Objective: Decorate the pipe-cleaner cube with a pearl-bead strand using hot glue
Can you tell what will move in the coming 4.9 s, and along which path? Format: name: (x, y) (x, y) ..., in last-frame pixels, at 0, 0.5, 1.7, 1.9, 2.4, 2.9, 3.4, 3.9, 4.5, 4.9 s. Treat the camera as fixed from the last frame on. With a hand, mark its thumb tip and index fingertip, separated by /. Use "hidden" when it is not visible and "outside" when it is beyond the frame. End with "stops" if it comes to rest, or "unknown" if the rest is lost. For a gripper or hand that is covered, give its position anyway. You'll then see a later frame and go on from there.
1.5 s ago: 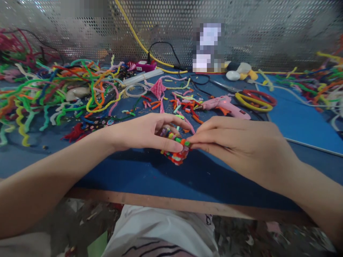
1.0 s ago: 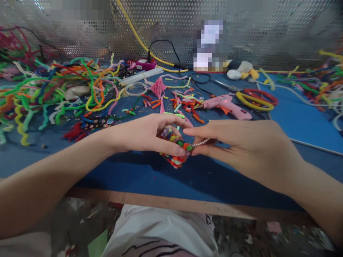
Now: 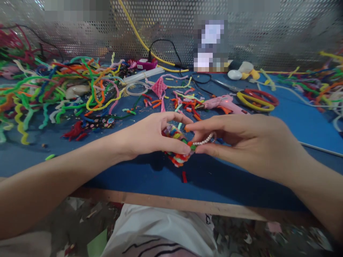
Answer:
multicolored woven pipe-cleaner cube: (177, 148) (178, 140) (181, 134) (180, 133) (183, 134) (184, 135) (180, 135) (181, 133) (175, 124) (177, 130)
white pearl-bead loop: (204, 140) (197, 130) (196, 120) (201, 118) (201, 118) (200, 118) (199, 118) (191, 120) hidden hidden
left hand: (194, 153)/(194, 130) (196, 142)/(186, 120) (198, 139)/(184, 114) (197, 138)/(184, 114) (198, 134)/(185, 115) (196, 134)/(189, 114) (196, 131)/(185, 114) (197, 127)/(183, 112) (190, 115)/(171, 108) (195, 127)/(175, 116)
right hand: (197, 148)/(184, 132) (195, 127)/(187, 118) (195, 131)/(197, 131) (199, 126)/(198, 125) (198, 126)/(200, 125) (197, 126)/(193, 126) (196, 127)/(195, 127) (195, 127)/(187, 126) (228, 116)/(253, 123) (226, 109)/(236, 115)

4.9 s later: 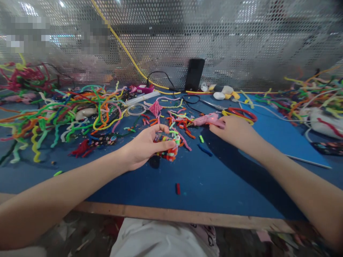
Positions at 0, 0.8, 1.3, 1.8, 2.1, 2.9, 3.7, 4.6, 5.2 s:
multicolored woven pipe-cleaner cube: (168, 146) (158, 159) (156, 159) (155, 160) (155, 161) (155, 161) (153, 161) (153, 157) (153, 157)
pink hot glue gun: (213, 120) (217, 114) (216, 114) (216, 115) (215, 115) (213, 115) (211, 116) (210, 116) (207, 117)
left hand: (182, 143)/(167, 134) (169, 165)/(169, 153) (163, 161)/(157, 151) (160, 159)/(159, 163) (159, 162)/(159, 165) (157, 161)/(164, 163) (160, 160)/(162, 165) (188, 131)/(188, 133) (160, 146)/(160, 149)
right hand: (211, 125)/(220, 130) (221, 123)/(228, 121) (219, 124)/(226, 123) (219, 125)/(228, 124) (219, 125)/(227, 124) (215, 125)/(224, 124) (213, 126)/(223, 124) (214, 125)/(215, 124) (208, 130)/(222, 127)

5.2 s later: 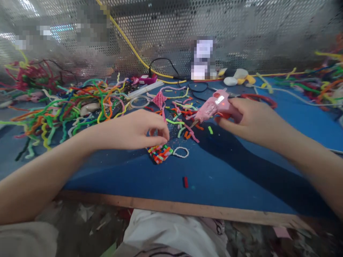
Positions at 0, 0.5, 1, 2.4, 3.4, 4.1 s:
pink hot glue gun: (218, 106) (198, 122) (196, 125) (193, 126) (202, 115) (215, 117)
left hand: (165, 140)/(166, 142) (165, 150)/(167, 153) (164, 154)/(166, 154) (163, 152)/(167, 152) (164, 154)/(162, 137) (166, 156)/(165, 138)
right hand: (218, 121)/(235, 117) (204, 134)/(217, 132) (201, 135)/(213, 135) (199, 138)/(207, 137) (202, 128)/(207, 119) (175, 155)/(170, 151)

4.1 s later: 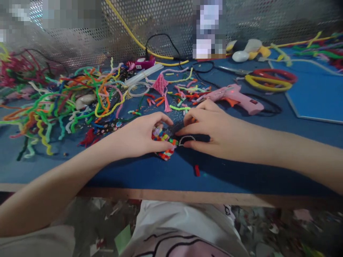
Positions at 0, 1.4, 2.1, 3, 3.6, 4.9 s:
multicolored woven pipe-cleaner cube: (165, 142) (168, 139) (170, 141) (171, 142) (172, 143) (169, 143)
white pearl-bead loop: (187, 141) hidden (192, 138) (193, 138) (192, 137) (194, 133)
left hand: (174, 146)/(171, 127) (181, 137)/(175, 120) (185, 139)/(176, 120) (184, 138)/(177, 119) (184, 137)/(178, 119) (182, 138)/(172, 121)
right hand: (184, 144)/(177, 140) (185, 133)/(186, 137) (186, 131)/(184, 133) (181, 136)/(185, 135) (183, 133)/(183, 131) (184, 147)/(180, 136)

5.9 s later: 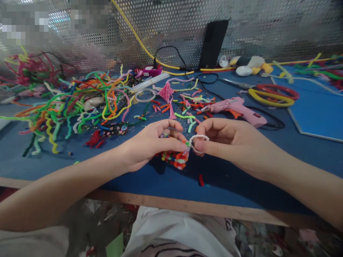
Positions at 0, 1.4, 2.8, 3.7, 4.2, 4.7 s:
multicolored woven pipe-cleaner cube: (175, 153) (176, 153) (178, 134) (201, 138) (203, 140) (202, 141)
white pearl-bead loop: (199, 143) (198, 154) hidden (185, 126) (187, 127) (188, 129)
left hand: (189, 148)/(181, 132) (192, 155)/(178, 132) (182, 126)/(167, 121) (199, 149)/(166, 134) (198, 145)/(166, 140) (196, 146)/(167, 144)
right hand: (193, 154)/(197, 141) (188, 151)/(187, 148) (191, 147)/(199, 142) (205, 141)/(197, 137) (204, 145)/(197, 140) (208, 142)/(199, 146)

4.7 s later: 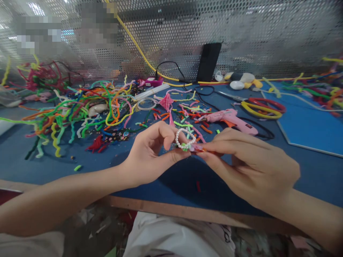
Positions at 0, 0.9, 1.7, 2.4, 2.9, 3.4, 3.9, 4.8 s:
multicolored woven pipe-cleaner cube: (197, 148) (194, 145) (194, 149) (192, 152) (188, 145) (185, 147) (195, 143) (196, 142)
white pearl-bead loop: (185, 138) (181, 132) (182, 138) (182, 139) (179, 132) (181, 134) (191, 126) hidden
left hand: (192, 153)/(167, 150) (189, 148)/(165, 130) (191, 150)/(169, 141) (188, 150)/(163, 144) (187, 141)/(159, 134) (192, 144)/(172, 131) (206, 134)/(181, 120) (202, 137)/(186, 120)
right hand: (203, 150)/(195, 153) (198, 150)/(190, 143) (199, 151)/(197, 152) (197, 150)/(197, 154) (188, 154)/(189, 136) (188, 144)/(188, 142) (197, 134)/(195, 135) (201, 131)/(202, 139)

